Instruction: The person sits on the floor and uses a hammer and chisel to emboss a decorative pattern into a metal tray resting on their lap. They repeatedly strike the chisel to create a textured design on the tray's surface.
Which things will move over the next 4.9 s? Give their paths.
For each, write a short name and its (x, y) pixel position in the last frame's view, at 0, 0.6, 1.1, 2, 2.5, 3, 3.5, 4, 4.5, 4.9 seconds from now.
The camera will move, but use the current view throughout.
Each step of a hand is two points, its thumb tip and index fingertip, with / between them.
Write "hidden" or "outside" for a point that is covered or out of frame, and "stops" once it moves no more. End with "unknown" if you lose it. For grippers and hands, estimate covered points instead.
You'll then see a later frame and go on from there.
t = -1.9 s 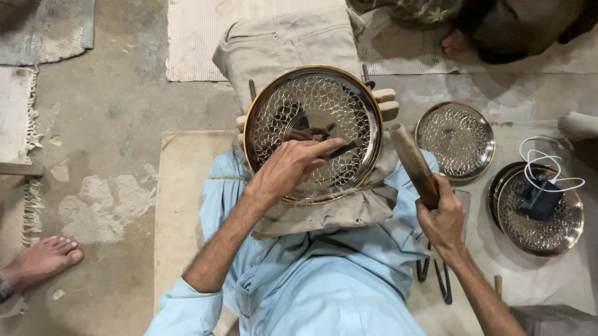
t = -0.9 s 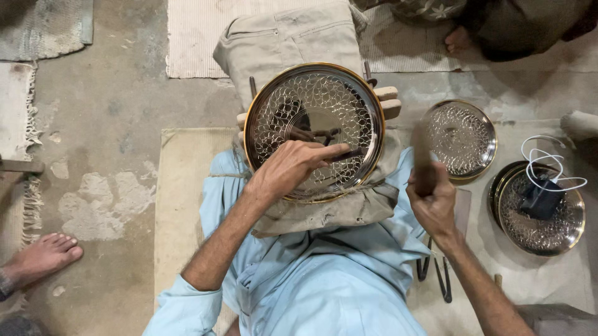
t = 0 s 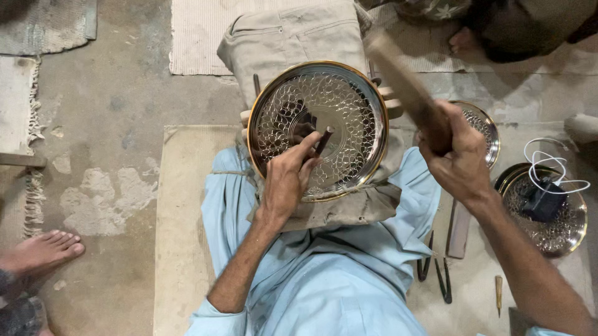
wooden mallet stick: (416, 101) (355, 86) (369, 101) (403, 177) (425, 148) (452, 151) (400, 148) (388, 138) (379, 141) (417, 104)
small metal chisel: (321, 144) (296, 151) (316, 147) (345, 168) (337, 146) (344, 152) (342, 150) (342, 149) (336, 150) (330, 147)
left hand: (315, 161)/(316, 132) (310, 160)/(292, 140) (317, 164)/(311, 137) (321, 172)/(350, 158) (324, 162)/(339, 132) (324, 165)/(346, 140) (318, 162)/(343, 139) (323, 164)/(341, 139) (320, 165)/(336, 136) (319, 164)/(327, 133)
right hand: (419, 139)/(426, 110) (399, 125)/(380, 88) (410, 133)/(402, 103) (415, 190)/(424, 175) (423, 196)/(444, 165) (414, 192)/(430, 183) (409, 181)/(424, 163) (403, 173)/(414, 154) (403, 172)/(410, 152) (408, 161)/(428, 123)

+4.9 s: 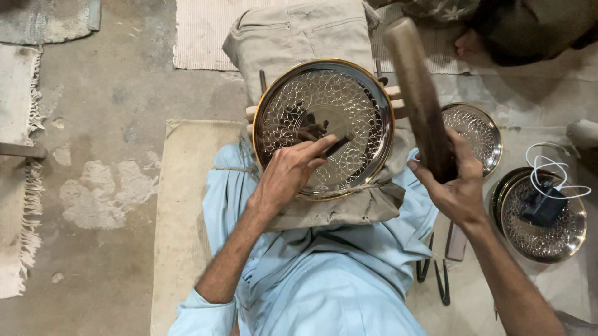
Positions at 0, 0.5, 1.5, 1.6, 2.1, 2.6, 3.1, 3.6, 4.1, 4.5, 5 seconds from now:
wooden mallet stick: (424, 107) (389, 124) (375, 126) (352, 120) (365, 124) (410, 152) (449, 221) (424, 179) (423, 165) (397, 154) (393, 145)
small metal chisel: (335, 147) (328, 144) (299, 153) (297, 151) (316, 147) (337, 154) (347, 174) (343, 149) (340, 152) (338, 149) (330, 148)
left hand: (324, 163)/(334, 133) (319, 162)/(324, 133) (309, 161)/(293, 142) (310, 161)/(294, 143) (320, 165)/(315, 139) (326, 170)/(337, 141) (328, 173)/(355, 164) (326, 163)/(345, 134) (326, 165)/(342, 138) (323, 167)/(337, 135) (319, 166)/(328, 137)
right hand: (413, 164)/(435, 126) (427, 151)/(414, 113) (390, 126)/(356, 98) (385, 127)/(356, 96) (414, 145)/(394, 106) (422, 190)/(434, 156) (406, 239)/(424, 221) (422, 226)/(442, 188) (426, 206)/(445, 165) (426, 190)/(428, 147) (424, 172)/(418, 133)

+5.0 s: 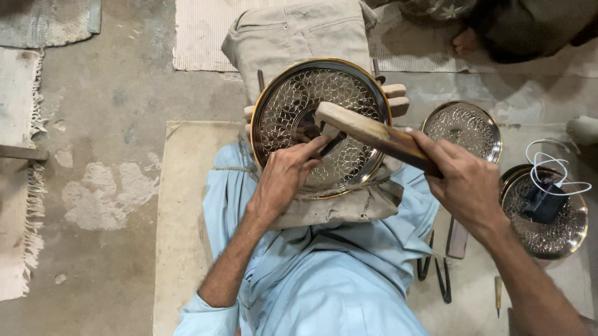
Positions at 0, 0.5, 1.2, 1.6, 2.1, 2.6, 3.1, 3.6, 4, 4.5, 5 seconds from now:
wooden mallet stick: (392, 142) (393, 134) (384, 114) (360, 132) (350, 132) (343, 128) (358, 113) (397, 137) (421, 171) (431, 214) (414, 209)
small metal chisel: (330, 146) (317, 143) (296, 151) (287, 164) (286, 168) (289, 163) (304, 152) (328, 151) (344, 159) (349, 174) (320, 146)
left hand: (318, 164)/(327, 135) (310, 160)/(311, 131) (305, 164)/(291, 142) (304, 166)/(286, 157) (304, 171)/(283, 159) (307, 168)/(289, 156) (314, 167)/(301, 145) (320, 168)/(325, 140) (326, 175)/(342, 149) (330, 182)/(353, 167) (317, 169)/(323, 136)
right hand: (424, 170)/(417, 130) (426, 152)/(414, 115) (404, 122)/(377, 94) (385, 136)/(343, 111) (380, 132)/(338, 107) (378, 131)/(335, 104) (411, 133)/(381, 106) (426, 182)/(414, 138) (418, 207)/(434, 167) (402, 247)/(422, 214) (409, 248)/(424, 219)

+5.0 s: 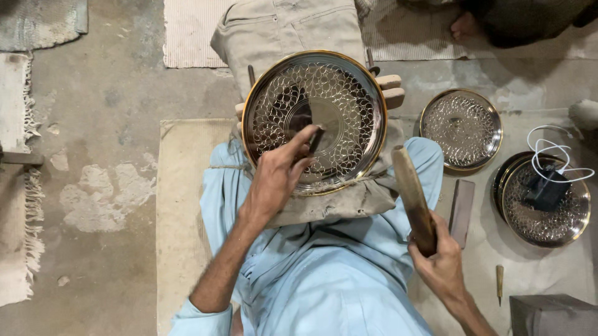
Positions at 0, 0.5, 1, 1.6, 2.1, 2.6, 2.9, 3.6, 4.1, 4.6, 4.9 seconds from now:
wooden mallet stick: (415, 202) (403, 144) (385, 133) (380, 116) (384, 115) (403, 133) (407, 161) (398, 210) (410, 175) (390, 122) (400, 125)
small metal chisel: (315, 141) (312, 144) (310, 147) (304, 143) (300, 147) (307, 149) (338, 162) (350, 176) (300, 151) stops
left hand: (313, 164)/(318, 130) (310, 164)/(310, 133) (308, 163)/(307, 133) (304, 164)/(301, 136) (301, 165)/(293, 137) (312, 164)/(307, 138) (320, 177)/(345, 151) (325, 177)/(353, 165) (308, 167)/(300, 141) (308, 168)/(290, 146) (307, 168)/(292, 145)
right hand: (410, 241)/(425, 212) (426, 185)/(427, 140) (416, 151)/(402, 115) (413, 138)/(397, 95) (404, 130)/(379, 91) (423, 149)/(397, 112) (410, 202)/(421, 178) (387, 249)/(405, 224) (405, 219)/(421, 180) (403, 130)/(371, 106) (408, 125)/(369, 106)

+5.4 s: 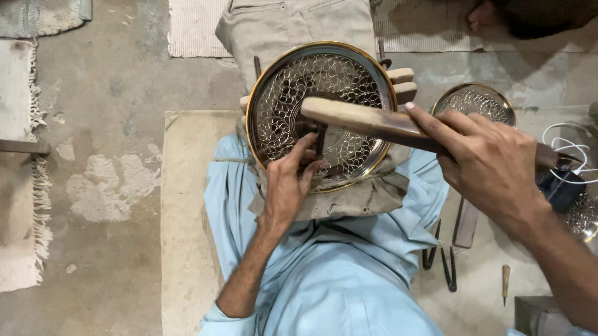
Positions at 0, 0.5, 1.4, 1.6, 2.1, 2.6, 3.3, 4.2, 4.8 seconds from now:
wooden mallet stick: (420, 132) (410, 151) (440, 209) (449, 217) (415, 162) (413, 123) (381, 92) (411, 141) (462, 203)
small metal chisel: (320, 143) (339, 147) (356, 170) (356, 176) (302, 144) (301, 150) (301, 147) (341, 152) (362, 173)
left hand: (319, 161)/(317, 134) (329, 168)/(337, 137) (326, 176)/(356, 159) (327, 194)/(352, 167) (309, 165)/(297, 136) (307, 166)/(294, 137) (307, 165)/(292, 138) (329, 172)/(347, 140) (332, 179)/(361, 162)
right hand: (435, 145)/(412, 110) (436, 188)/(432, 142) (413, 236)/(432, 217) (415, 241)/(438, 219) (423, 203)/(432, 160) (424, 130)/(387, 107) (423, 127)/(398, 74) (430, 186)/(437, 140) (422, 219)/(439, 213)

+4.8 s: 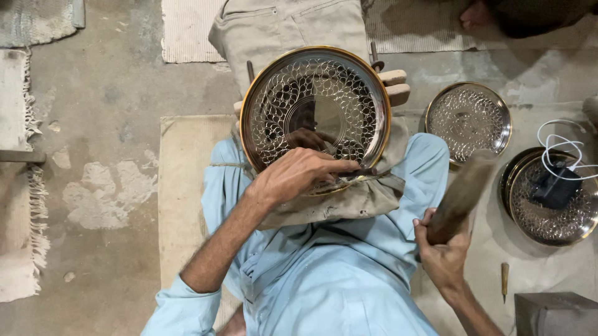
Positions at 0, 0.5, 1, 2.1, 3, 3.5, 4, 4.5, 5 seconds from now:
wooden mallet stick: (460, 201) (447, 187) (409, 157) (406, 122) (401, 165) (407, 196) (391, 148) (354, 115) (340, 127)
small metal chisel: (357, 173) (344, 166) (307, 148) (302, 151) (338, 158) (342, 161) (289, 157) (286, 160) (282, 166)
left hand: (328, 179)/(356, 162) (318, 174)/(347, 152) (312, 166)/(305, 138) (309, 167)/(298, 142) (326, 178)/(338, 147) (318, 178)/(343, 150) (303, 170)/(283, 147) (302, 170)/(284, 155) (301, 171)/(280, 160)
right hand: (420, 218)/(437, 211) (415, 214)/(432, 194) (422, 193)/(431, 157) (419, 123)/(385, 103) (431, 202)/(424, 159) (427, 232)/(426, 192) (421, 181)/(411, 140) (393, 135)/(358, 93) (382, 141)/(345, 102)

